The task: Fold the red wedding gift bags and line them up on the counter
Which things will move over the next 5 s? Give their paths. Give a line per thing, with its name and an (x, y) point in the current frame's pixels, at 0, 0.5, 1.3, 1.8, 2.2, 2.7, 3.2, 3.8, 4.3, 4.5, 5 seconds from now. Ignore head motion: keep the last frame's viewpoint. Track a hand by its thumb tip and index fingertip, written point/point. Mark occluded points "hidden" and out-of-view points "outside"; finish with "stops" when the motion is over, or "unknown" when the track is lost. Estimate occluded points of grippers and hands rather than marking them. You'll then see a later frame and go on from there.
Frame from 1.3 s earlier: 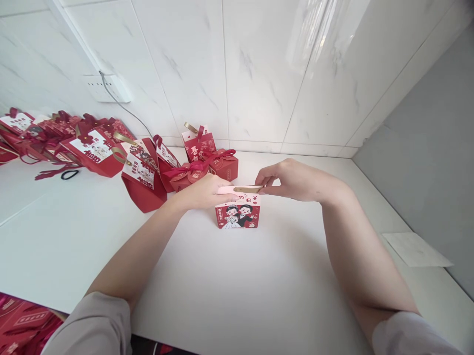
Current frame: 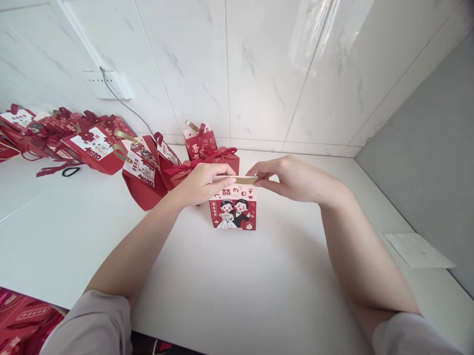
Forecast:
small red gift box with cartoon bride and groom: (233, 207) (234, 209) (237, 211) (243, 209) stops
left hand: (236, 181)/(235, 185) (222, 167)/(223, 166) (228, 189)/(231, 185) (222, 190)/(224, 187) (222, 193)/(223, 191) (220, 196)/(220, 195) (223, 196)/(224, 191) (227, 195)/(228, 184) (225, 192)/(228, 186) (228, 193)/(228, 189) (228, 193)/(226, 198)
right hand: (257, 186)/(254, 186) (270, 235)/(241, 231) (253, 189)/(254, 194) (260, 188)/(265, 195) (260, 190)/(267, 197) (260, 193)/(277, 196) (256, 193)/(264, 196) (254, 189)/(265, 194) (252, 189)/(263, 196) (250, 188)/(257, 195) (248, 192)/(250, 201)

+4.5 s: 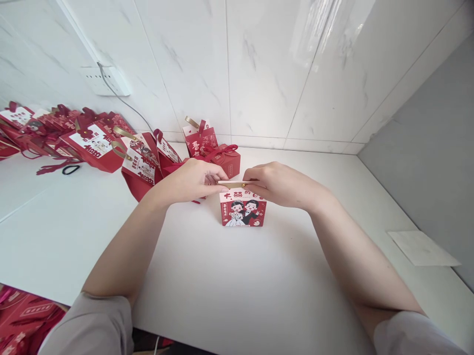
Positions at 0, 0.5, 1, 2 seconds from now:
left hand: (228, 191)/(228, 186) (228, 191)/(226, 196) (239, 192)/(235, 191) (238, 188)/(240, 190)

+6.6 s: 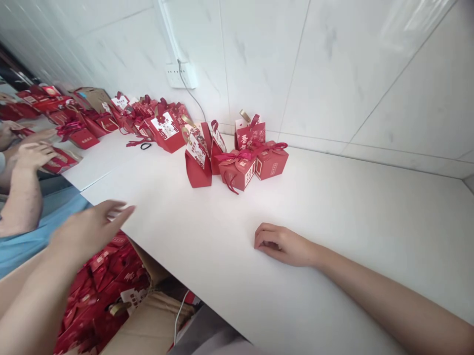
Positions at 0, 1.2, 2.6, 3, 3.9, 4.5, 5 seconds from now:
red window gift bag with white card and gold loop: (198, 160) (270, 208) (295, 202) (296, 187) (302, 193) (294, 189) (288, 186)
left hand: (151, 204)/(142, 195) (247, 221)/(259, 195) (289, 180)/(289, 180) (284, 160)/(289, 158) (296, 152)/(299, 151) (293, 173)/(272, 179) (291, 182)/(289, 174)
right hand: (264, 247)/(259, 253) (308, 181)/(301, 144) (322, 190)/(311, 191) (325, 163)/(314, 167) (325, 187)/(304, 187) (322, 169)/(315, 174) (298, 180)/(300, 176)

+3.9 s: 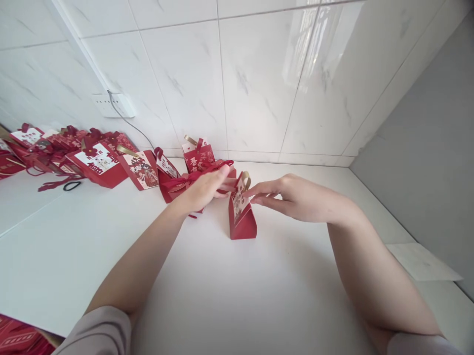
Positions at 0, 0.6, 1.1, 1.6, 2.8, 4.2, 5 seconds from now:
red window gift bag with white card and gold loop: (241, 212) (239, 209) (237, 206) (249, 184) (254, 186) (245, 188) (245, 187)
left hand: (233, 175)/(240, 171) (236, 193)/(220, 203) (239, 201)/(238, 193) (232, 185)/(238, 183) (216, 180)/(230, 180) (225, 185)/(236, 182) (228, 182)/(240, 183)
right hand: (259, 202)/(245, 205) (258, 185)/(254, 190) (245, 198)/(246, 193) (256, 171)/(254, 172) (270, 187)/(263, 183) (264, 191)/(256, 184) (267, 199)/(263, 176)

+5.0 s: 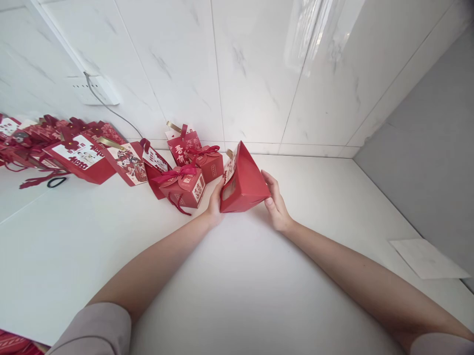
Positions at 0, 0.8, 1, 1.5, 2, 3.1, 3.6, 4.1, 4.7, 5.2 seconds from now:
red window gift bag with white card and gold loop: (242, 183) (242, 186) (241, 187) (241, 187) (242, 187) (242, 188) (242, 188) (242, 187) (242, 188) (247, 203)
left hand: (223, 177)/(237, 178) (224, 184)/(231, 183) (221, 185)/(230, 185) (223, 182)/(232, 185) (222, 184)/(231, 186) (223, 183)/(231, 187) (223, 183)/(231, 188) (224, 183)/(232, 187) (224, 184)/(231, 187) (235, 199)/(237, 192)
right hand: (266, 197)/(262, 171) (254, 194)/(254, 181) (253, 196)/(253, 182) (253, 195)/(254, 183) (252, 195)/(253, 183) (252, 195)/(253, 184) (252, 195)/(253, 184) (252, 195)/(254, 184) (252, 195)/(254, 184) (261, 200)/(255, 182)

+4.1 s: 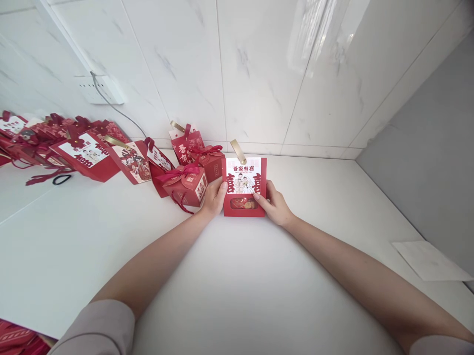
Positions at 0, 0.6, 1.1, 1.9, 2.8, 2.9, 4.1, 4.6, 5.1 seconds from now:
red window gift bag with white card and gold loop: (244, 186) (244, 187) (250, 201) (252, 215) (251, 219) stops
left hand: (226, 182)/(234, 186) (226, 183)/(233, 187) (238, 198)/(240, 191) (253, 203)/(253, 199) (254, 205)/(256, 202) (254, 205)/(256, 202) (253, 195)/(239, 206) stops
right hand: (254, 195)/(256, 183) (254, 194)/(256, 183) (263, 199)/(258, 182) (256, 196)/(258, 199) (260, 194)/(259, 203) (259, 194)/(259, 203) (261, 207)/(256, 200) (259, 209)/(258, 203) (258, 210)/(259, 205)

